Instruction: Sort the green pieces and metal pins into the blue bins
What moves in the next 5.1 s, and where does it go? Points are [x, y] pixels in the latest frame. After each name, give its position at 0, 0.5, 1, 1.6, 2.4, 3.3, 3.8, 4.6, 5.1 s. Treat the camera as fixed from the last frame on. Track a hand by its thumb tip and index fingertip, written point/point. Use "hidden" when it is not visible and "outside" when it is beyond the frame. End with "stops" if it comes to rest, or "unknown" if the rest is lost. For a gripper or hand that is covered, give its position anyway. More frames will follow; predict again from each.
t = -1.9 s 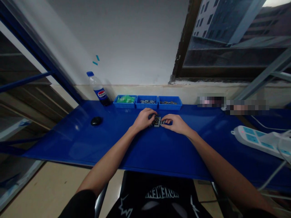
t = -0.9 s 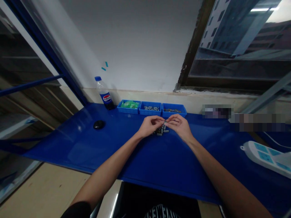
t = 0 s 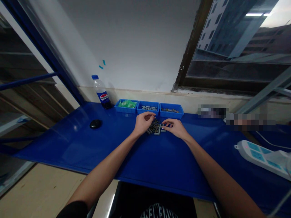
silver metal pin: [162, 127] [164, 122] [162, 121] [151, 108] hidden hidden hidden hidden hidden
silver metal pin: hidden hidden hidden [161, 125] [164, 121] [155, 112] hidden hidden hidden
silver metal pin: hidden hidden hidden hidden [163, 131] [163, 131] [165, 120] [159, 116] hidden
left hand: [154, 117]/[156, 116] [158, 120]/[159, 117] [162, 122]/[161, 121] [150, 110]/[150, 106] [160, 119]/[161, 117] [155, 114]/[156, 111] [160, 119]/[161, 118] [158, 117]/[159, 113] [153, 115]/[155, 113]
right hand: [162, 127]/[162, 125] [166, 124]/[166, 121] [163, 121]/[163, 121] [162, 126]/[159, 128] [165, 121]/[166, 119] [162, 131]/[163, 131] [166, 121]/[165, 120] [163, 122]/[164, 120] [161, 132]/[158, 132]

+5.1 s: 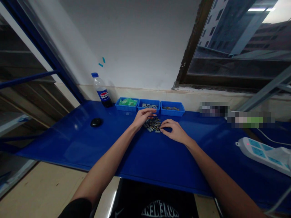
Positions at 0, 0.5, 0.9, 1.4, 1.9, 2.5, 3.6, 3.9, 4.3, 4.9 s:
pile of metal pins: [153, 125] [153, 125] [153, 125] [153, 125] [153, 125] [152, 119] stops
silver metal pin: hidden [164, 123] [162, 118] [156, 114] hidden hidden hidden hidden hidden hidden
silver metal pin: hidden hidden hidden hidden hidden hidden [159, 116] [150, 109] hidden hidden
left hand: [154, 113]/[156, 111] [156, 115]/[158, 114] [160, 116]/[161, 115] [157, 113]/[156, 112] [152, 121]/[151, 115] [154, 125]/[153, 119] [159, 119]/[159, 118] [152, 110]/[151, 108] [149, 122]/[149, 119] [151, 119]/[151, 116]
right hand: [162, 130]/[159, 130] [164, 123]/[164, 123] [164, 120]/[164, 117] [162, 122]/[164, 118] [156, 135]/[155, 127] [160, 123]/[156, 120] [162, 118]/[161, 116] [158, 122]/[158, 122] [158, 125]/[154, 123] [157, 122]/[156, 118]

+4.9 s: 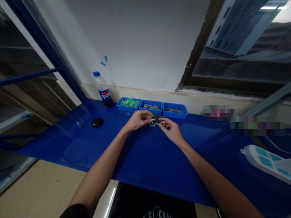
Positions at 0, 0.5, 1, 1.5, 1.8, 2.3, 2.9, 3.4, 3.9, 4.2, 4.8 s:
silver metal pin: [159, 124] [158, 120] [153, 113] hidden hidden hidden hidden hidden hidden hidden hidden
silver metal pin: hidden hidden hidden hidden [159, 126] [160, 121] [151, 108] hidden hidden hidden hidden
left hand: [153, 122]/[153, 118] [158, 119]/[158, 118] [152, 115]/[154, 114] [152, 128]/[152, 124] [155, 128]/[156, 123] [160, 122]/[160, 119] [152, 112]/[151, 107] [157, 119]/[158, 117] [161, 122]/[161, 120] [158, 117]/[158, 113] [149, 124]/[151, 121]
right hand: [160, 125]/[158, 120] [160, 123]/[160, 121] [160, 128]/[156, 126] [159, 128]/[157, 126] [159, 126]/[159, 127] [160, 123]/[162, 121] [155, 130]/[151, 127] [161, 122]/[161, 121] [163, 120]/[162, 119] stops

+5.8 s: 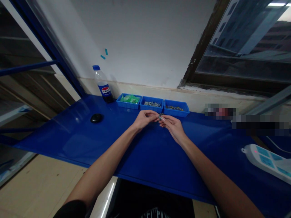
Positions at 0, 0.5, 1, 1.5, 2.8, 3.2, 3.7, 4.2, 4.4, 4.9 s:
silver metal pin: hidden [159, 123] [159, 124] [160, 106] hidden hidden hidden hidden hidden hidden
silver metal pin: hidden hidden hidden hidden [159, 117] [160, 106] hidden hidden hidden hidden
left hand: [160, 116]/[158, 116] [151, 117]/[155, 115] [154, 120]/[157, 121] [150, 118]/[154, 117] [158, 116]/[158, 114] [153, 122]/[152, 121] [150, 120]/[152, 116] [159, 114]/[158, 115] [158, 116]/[158, 117] [153, 119]/[156, 116]
right hand: [162, 119]/[161, 117] [161, 119]/[161, 119] [159, 125]/[159, 125] [160, 106]/[161, 105] [161, 120]/[160, 117] [160, 114]/[161, 105] [161, 117]/[161, 113] [161, 118]/[160, 116] [160, 118]/[160, 117] [161, 115]/[161, 108]

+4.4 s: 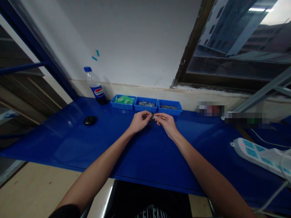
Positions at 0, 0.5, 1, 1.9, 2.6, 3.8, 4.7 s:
left hand: [152, 116]/[152, 117] [148, 119]/[151, 116] [148, 120]/[151, 116] [151, 119]/[157, 117] [148, 116]/[152, 115] [138, 119]/[142, 115] [157, 114]/[158, 109]
right hand: [154, 117]/[154, 116] [154, 115]/[155, 108] [164, 116]/[162, 114] [164, 121]/[160, 118] [163, 119]/[158, 115] [165, 118]/[161, 115] [162, 117]/[158, 112]

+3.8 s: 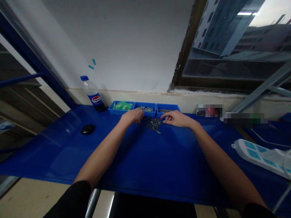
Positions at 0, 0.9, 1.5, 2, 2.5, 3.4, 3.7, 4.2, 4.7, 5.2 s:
dark metal pin: hidden [158, 116] [167, 108] hidden hidden hidden hidden hidden hidden hidden
dark metal pin: hidden hidden hidden hidden [160, 113] [166, 109] [165, 110] hidden hidden hidden
dark metal pin: hidden hidden hidden hidden hidden hidden hidden [154, 115] [156, 117] [164, 110]
left hand: [137, 124]/[141, 120] [156, 119]/[157, 114] [149, 117]/[153, 117] [146, 119]/[151, 119] [154, 115]/[159, 115] [143, 122]/[148, 121] [142, 121]/[148, 122] [150, 118]/[153, 116] [155, 119]/[154, 116] [144, 122]/[148, 122]
right hand: [164, 122]/[160, 120] [161, 121]/[157, 117] [167, 109]/[167, 106] [166, 110]/[164, 109] [163, 115]/[161, 113] [167, 109]/[166, 108] [166, 109]/[165, 110] [162, 115]/[161, 114] [160, 118]/[158, 116] [166, 110]/[165, 108]

